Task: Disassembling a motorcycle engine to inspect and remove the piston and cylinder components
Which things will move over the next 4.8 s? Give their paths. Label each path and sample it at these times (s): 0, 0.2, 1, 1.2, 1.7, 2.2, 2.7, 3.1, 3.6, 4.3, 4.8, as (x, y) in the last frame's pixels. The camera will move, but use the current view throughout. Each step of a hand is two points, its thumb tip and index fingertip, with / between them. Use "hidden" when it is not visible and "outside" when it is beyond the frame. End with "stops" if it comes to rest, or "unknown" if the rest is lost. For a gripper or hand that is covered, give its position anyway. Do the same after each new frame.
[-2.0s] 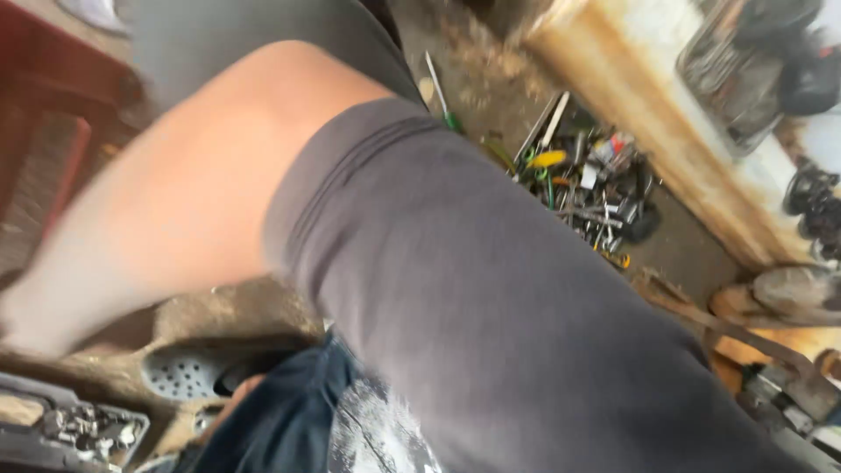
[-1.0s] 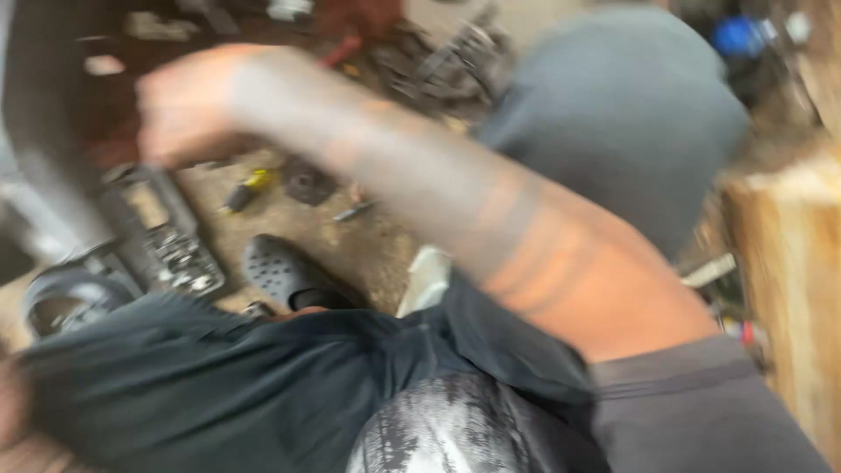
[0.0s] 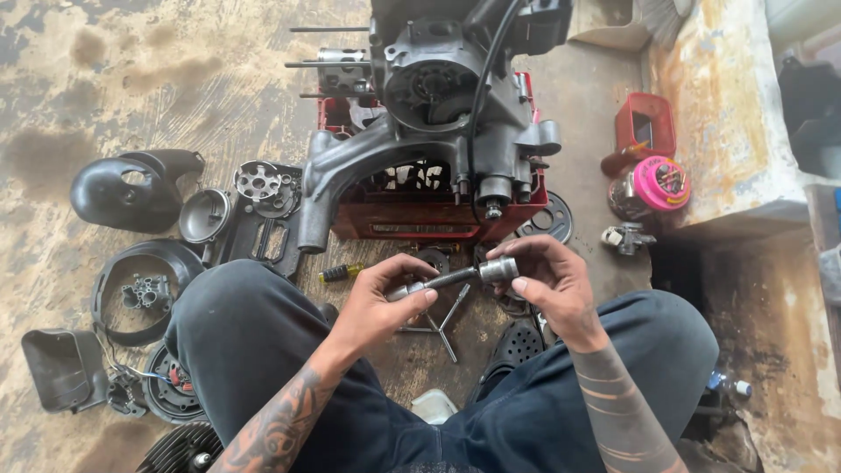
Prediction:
cross-shaped metal puller tool: (453, 277) (446, 277) (452, 302) (452, 297) (450, 302) (452, 302) stops
left hand: (437, 299)/(436, 274) (429, 298)/(430, 276) (423, 317)/(431, 309) (427, 313)/(431, 300) (429, 317)/(431, 303) (437, 316)/(435, 305) (438, 311)/(436, 304) (439, 312)/(439, 308) (436, 309)/(435, 305) (431, 310)/(437, 314) (427, 302)/(437, 317)
right hand: (514, 281)/(509, 250) (500, 280)/(496, 253) (492, 259)/(493, 304) (495, 291)/(478, 259) (484, 310)/(478, 290) (502, 281)/(482, 296) (497, 281)/(492, 308) (503, 280)/(485, 305) (498, 273)/(489, 306) (509, 267)/(524, 314) (509, 276)/(477, 275)

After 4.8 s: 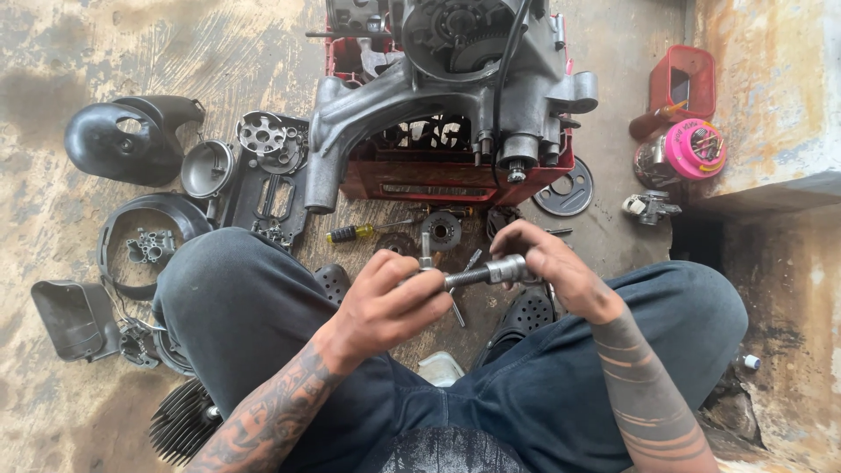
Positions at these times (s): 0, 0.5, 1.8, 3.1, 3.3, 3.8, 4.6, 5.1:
cross-shaped metal puller tool: (470, 276) (465, 271) (476, 288) (480, 329) (481, 328) (481, 328) (486, 268) (506, 299)
left hand: (438, 281)/(448, 297) (430, 284)/(444, 296) (464, 303)/(470, 271) (470, 314)/(492, 305) (472, 315)/(494, 305) (473, 323)/(483, 311) (372, 270)/(379, 253) (322, 329)/(322, 296)
right hand: (528, 253)/(491, 250) (514, 274)/(483, 260) (480, 302)/(489, 277) (482, 345)/(481, 314) (481, 345)/(483, 313) (479, 340)/(483, 313) (485, 277)/(493, 259) (507, 308)/(516, 287)

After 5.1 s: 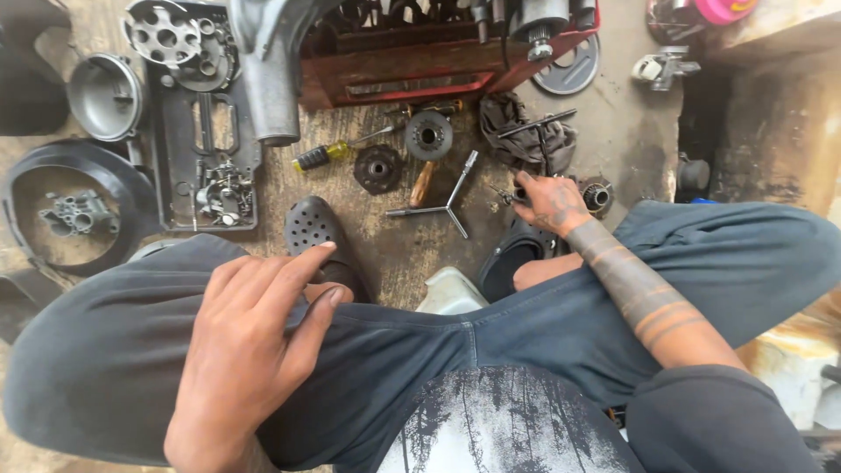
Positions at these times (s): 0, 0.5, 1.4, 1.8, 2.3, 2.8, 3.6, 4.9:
cross-shaped metal puller tool: (514, 197) (506, 192) (453, 185) stops
round steel clutch hub with gear: (427, 134) (427, 134) (427, 134) (419, 132) (379, 147) (314, 275) (70, 106) (185, 40)
dark perforated clutch plate: (377, 168) (377, 168) (377, 168) (377, 168) (377, 168) (377, 168) (363, 165) (329, 180)
left hand: (337, 293)/(326, 253) (315, 303)/(312, 258) (335, 293)/(317, 250) (357, 285)/(348, 260) (326, 296)/(314, 287) (343, 306)/(288, 242) (88, 101)/(39, 89) (254, 156)/(261, 145)
right hand: (516, 206)/(523, 181) (511, 202)/(514, 174) (498, 200)/(498, 182) (399, 152)/(434, 110) (379, 167)/(367, 124) (355, 220)/(301, 240) (332, 187)/(343, 161) (322, 168)/(317, 158)

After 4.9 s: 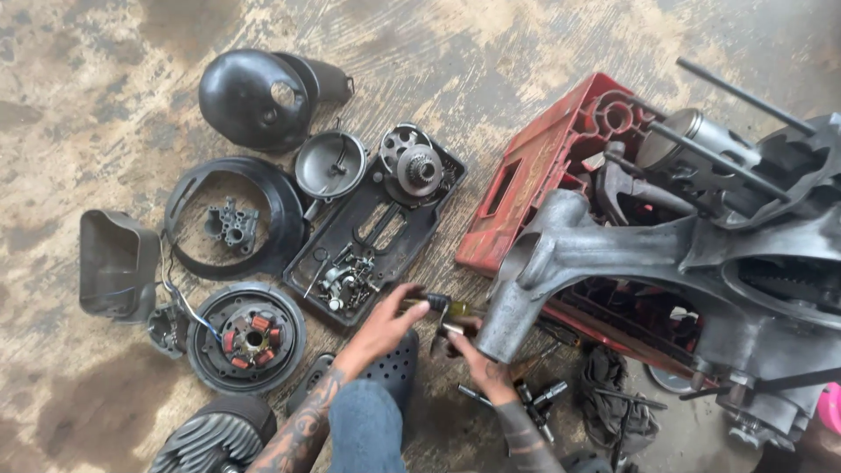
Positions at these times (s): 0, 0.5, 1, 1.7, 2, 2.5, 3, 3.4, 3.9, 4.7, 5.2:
dark perforated clutch plate: (447, 342) (416, 257) (417, 123) (401, 131) stops
left hand: (424, 305)/(424, 286) (426, 266)/(429, 237) (433, 131)/(426, 107) (393, 137)/(375, 89) (316, 320)/(297, 256) outside outside/(610, 406) (519, 181)/(500, 147) (571, 57)/(567, 65) (581, 89)/(572, 76) (555, 154)/(541, 149)
right hand: (452, 333)/(452, 319) (434, 273)/(411, 272) (428, 344)/(424, 345) (427, 364)/(429, 367) (414, 412)/(417, 413) outside outside outside outside/(778, 435) (787, 403)/(758, 370) (834, 375)/(790, 345)

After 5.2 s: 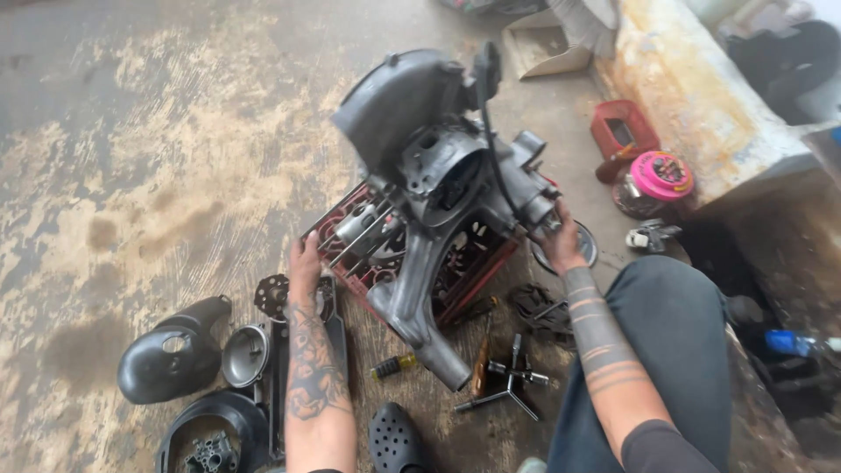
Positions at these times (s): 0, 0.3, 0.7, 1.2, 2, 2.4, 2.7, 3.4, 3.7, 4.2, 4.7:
yellow and black screwdriver: (401, 363) (401, 363) (401, 363) (401, 363) (401, 363) (401, 363) (401, 363) (401, 363) (401, 363) (413, 368) (416, 381)
left hand: (318, 236)/(319, 238) (313, 229)/(312, 230) (312, 236)/(310, 240) (323, 268)/(319, 271) (357, 311)/(351, 311) (343, 299)/(345, 291) (341, 302)/(341, 287) (352, 301)/(354, 288) (387, 295)/(379, 281) (399, 362)/(375, 343) (402, 376)/(398, 362)
right hand: (558, 192)/(549, 194) (523, 260)/(521, 245) (482, 268)/(499, 244) (484, 231)/(499, 206) (543, 247)/(524, 245) (533, 304)/(523, 294) (525, 311)/(521, 299) (495, 301)/(488, 278) (524, 264)/(510, 249) (522, 272)/(537, 259) (525, 305)/(521, 297)

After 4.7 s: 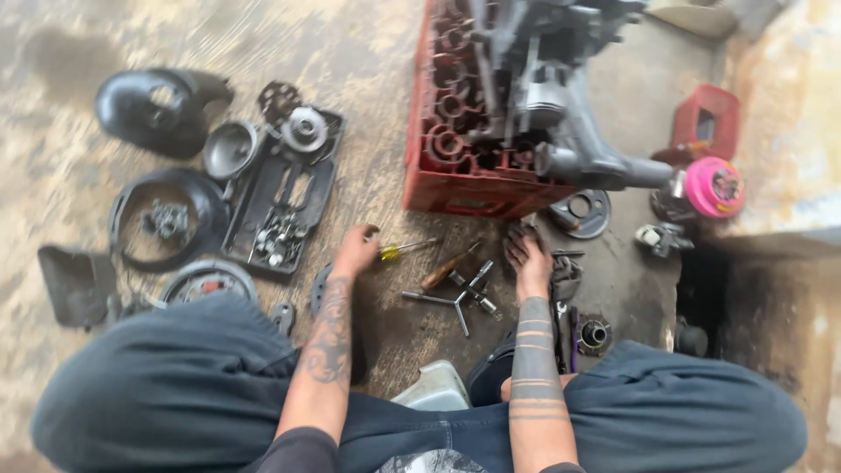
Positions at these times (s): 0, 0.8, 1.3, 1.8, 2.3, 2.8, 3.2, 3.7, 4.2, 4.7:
left hand: (376, 241)/(378, 228) outside outside outside outside (373, 88)/(339, 87) (358, 138)/(322, 137) (366, 170)/(329, 174) (357, 162)/(289, 142) (358, 120)/(370, 44)
right hand: (524, 233)/(523, 226) (498, 182)/(532, 190) (486, 180)/(520, 184) (486, 183)/(520, 188) (545, 183)/(581, 173) (574, 169)/(591, 152) (563, 231)/(567, 219) (569, 212)/(579, 209) (569, 204)/(579, 198) (606, 254)/(591, 236)

